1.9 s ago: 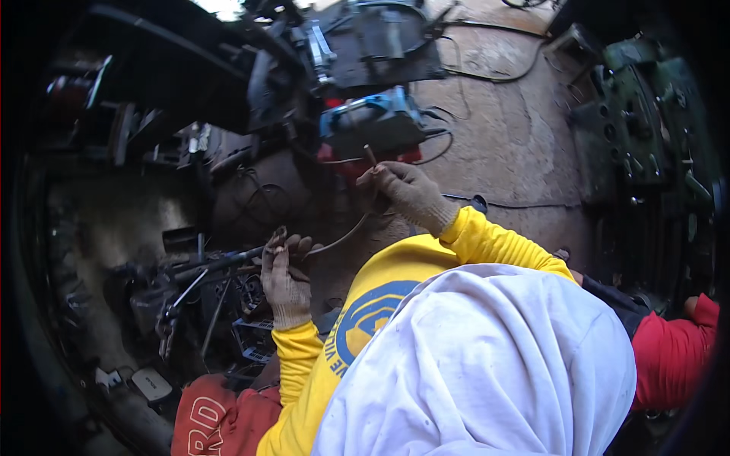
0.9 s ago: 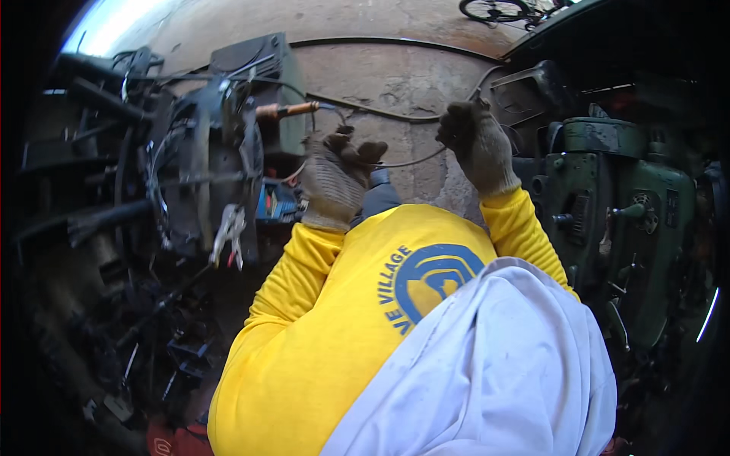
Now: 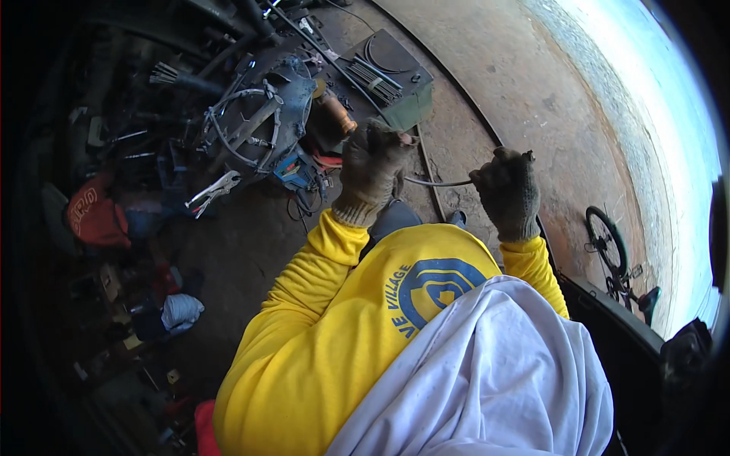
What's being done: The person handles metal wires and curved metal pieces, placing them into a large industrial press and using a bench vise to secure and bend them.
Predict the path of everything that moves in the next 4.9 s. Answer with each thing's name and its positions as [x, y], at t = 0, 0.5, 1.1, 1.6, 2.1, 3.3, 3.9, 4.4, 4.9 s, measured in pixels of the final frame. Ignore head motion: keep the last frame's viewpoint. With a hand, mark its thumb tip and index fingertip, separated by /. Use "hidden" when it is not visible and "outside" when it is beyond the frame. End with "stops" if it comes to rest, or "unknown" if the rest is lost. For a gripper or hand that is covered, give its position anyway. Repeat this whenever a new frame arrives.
curved thin metal rod: [438, 185] [405, 125] [370, 97] [387, 63] [378, 31] [369, 24] [383, 55] [419, 114] [451, 57]
left hand: [406, 137]/[394, 143] [286, 103]/[328, 69] [271, 104]/[312, 70] [278, 72]/[322, 38] [254, 56]/[299, 11] [281, 44]/[326, 18] [310, 71]/[352, 51] [352, 84]/[387, 75] [405, 25]/[427, 19]
right hand: [523, 157]/[494, 152] [519, 70]/[459, 60] [467, 21]/[404, 23] [472, 10]/[418, 9] outside outside outside/[410, 1] [481, 52]/[458, 60] [501, 37]/[485, 42]

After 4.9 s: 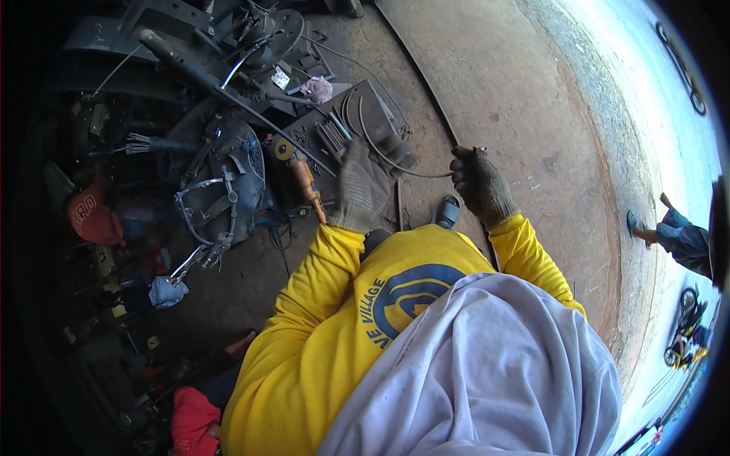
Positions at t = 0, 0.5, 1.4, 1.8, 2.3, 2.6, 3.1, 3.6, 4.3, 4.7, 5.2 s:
curved thin metal rod: [405, 170] [395, 118] [341, 37] outside outside outside outside outside outside outside outside
left hand: [349, 140]/[379, 130] [422, 130]/[429, 121] [360, 37]/[364, 33] outside outside outside outside outside outside outside outside
right hand: [476, 148]/[454, 151] [470, 121]/[449, 130] [397, 34]/[398, 42] outside outside outside outside outside outside outside outside

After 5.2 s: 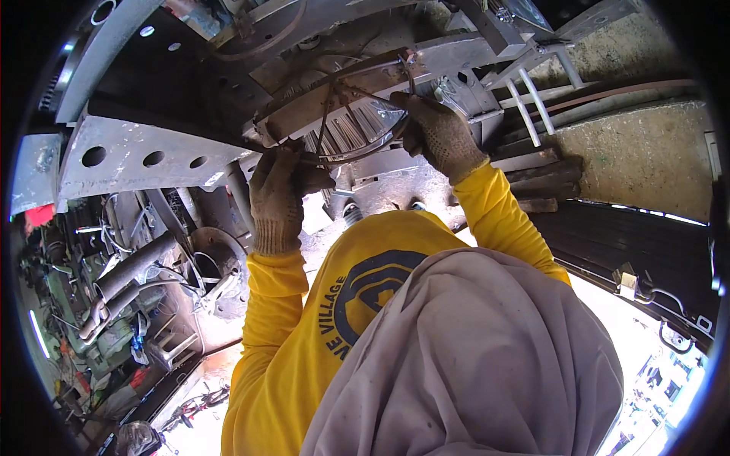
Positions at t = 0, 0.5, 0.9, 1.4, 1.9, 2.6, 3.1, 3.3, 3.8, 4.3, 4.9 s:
curved thin metal rod: [356, 157] [354, 159] [372, 129] [485, 117] [458, 175] [433, 207] [410, 209] [411, 209] [416, 211] [369, 209] [251, 279]
left hand: [286, 148]/[303, 146] [282, 150]/[296, 138] [312, 97]/[322, 81] [388, 124]/[394, 114] [350, 186]/[361, 168] [335, 198]/[348, 182] [324, 193]/[338, 180] [327, 197]/[340, 184] [346, 199]/[352, 192] [386, 245]/[361, 210] [270, 306]/[261, 294]
right hand: [409, 101]/[394, 107] [410, 102]/[392, 107] [394, 153]/[396, 104] [522, 95]/[501, 66] [502, 137]/[462, 118] [491, 148]/[457, 140] [467, 149]/[441, 146] [460, 153]/[437, 151] [459, 162]/[438, 161] [369, 235]/[361, 238] [247, 265]/[231, 251]

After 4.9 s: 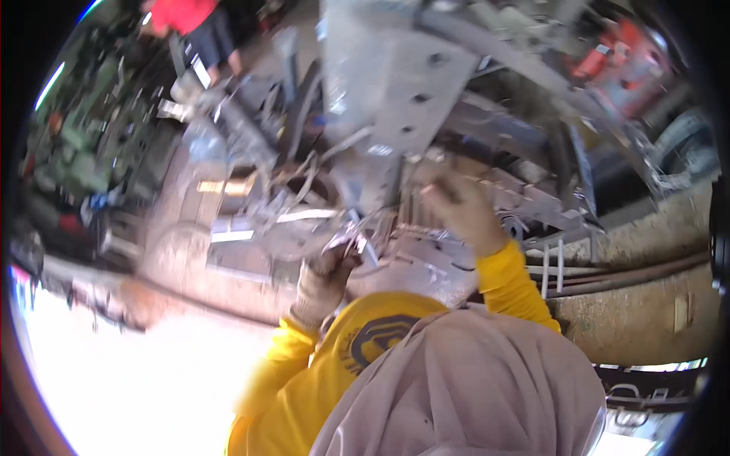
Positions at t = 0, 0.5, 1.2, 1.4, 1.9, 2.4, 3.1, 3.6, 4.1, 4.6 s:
curved thin metal rod: [359, 226] [292, 292] [230, 348] [201, 351] [158, 367] [126, 320] [120, 188] [131, 151] [155, 110] [213, 113]
short silver metal pipe: hidden [238, 234] [238, 234] [238, 234] [238, 234] [272, 240] [219, 246] [138, 201] [136, 171] [198, 167]
left hand: [349, 258]/[353, 242] [297, 295]/[299, 282] [231, 347]/[232, 334] [195, 348]/[199, 336] [148, 360]/[149, 353] [120, 311]/[124, 311] [122, 182]/[127, 178] [133, 140]/[143, 138] [157, 94]/[169, 79] [222, 80]/[232, 75]
right hand: [417, 203]/[414, 187] [384, 280]/[375, 269] [333, 316]/[324, 307] [296, 306]/[296, 301] [230, 253]/[232, 258] [253, 227]/[255, 231] [209, 236]/[214, 234] [141, 189]/[152, 180] [147, 157]/[157, 150] [200, 159]/[209, 155]

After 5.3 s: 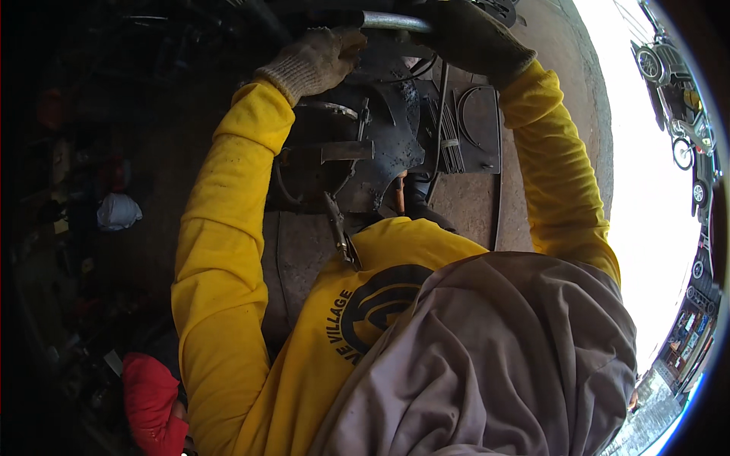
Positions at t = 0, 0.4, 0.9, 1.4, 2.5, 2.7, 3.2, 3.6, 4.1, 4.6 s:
curved thin metal rod: [399, 79] [418, 70] [404, 79] [423, 67] [401, 78] [403, 79] [398, 70] [331, 95] [331, 63] [357, 71]
short silver metal pipe: [411, 24] [415, 26] [433, 15] [440, 5] [443, 14] [444, 11] [475, 15] [432, 56] [438, 66] [431, 26]
left hand: [353, 58]/[357, 40] [420, 70]/[424, 54] [375, 66]/[367, 58] [414, 73]/[404, 54] [352, 73]/[363, 66] [347, 76]/[361, 71] [351, 64]/[361, 53] [257, 43]/[263, 26] outside [383, 21]/[392, 3]
right hand: [428, 40]/[417, 25] [408, 40]/[404, 22] [414, 37]/[418, 25] [416, 26]/[419, 19] [421, 10]/[429, 14] [423, 1]/[434, 13] [439, 7]/[438, 1] [413, 31]/[401, 28] [409, 51]/[402, 49] [396, 18]/[400, 13]

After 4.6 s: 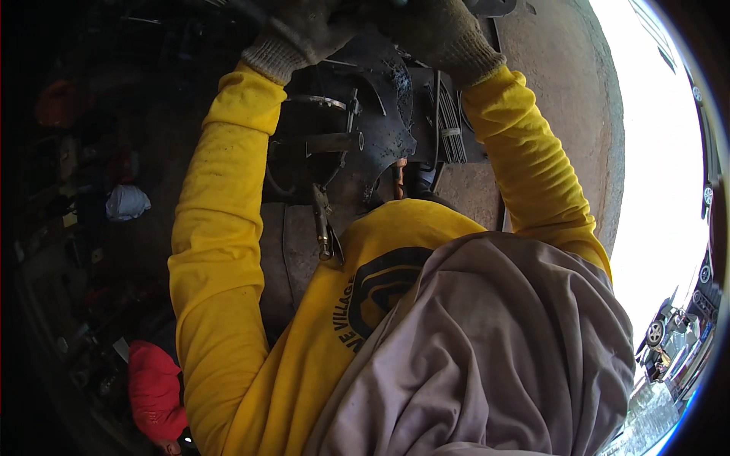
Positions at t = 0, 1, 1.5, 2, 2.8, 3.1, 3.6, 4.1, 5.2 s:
curved thin metal rod: [336, 63] [323, 65] stops
short silver metal pipe: [408, 11] [431, 52] [443, 84] [434, 93] [420, 103] [414, 107] stops
left hand: [360, 10]/outside [292, 6]/[297, 7] [293, 10]/[297, 7] outside [267, 1]/[277, 12] outside/[296, 4] outside/[280, 5] outside outside
right hand: [367, 6]/[376, 0] [400, 52]/[400, 47] [418, 80]/[419, 77] [412, 90]/[413, 88] [401, 103]/[406, 104] [395, 104]/[401, 100] stops

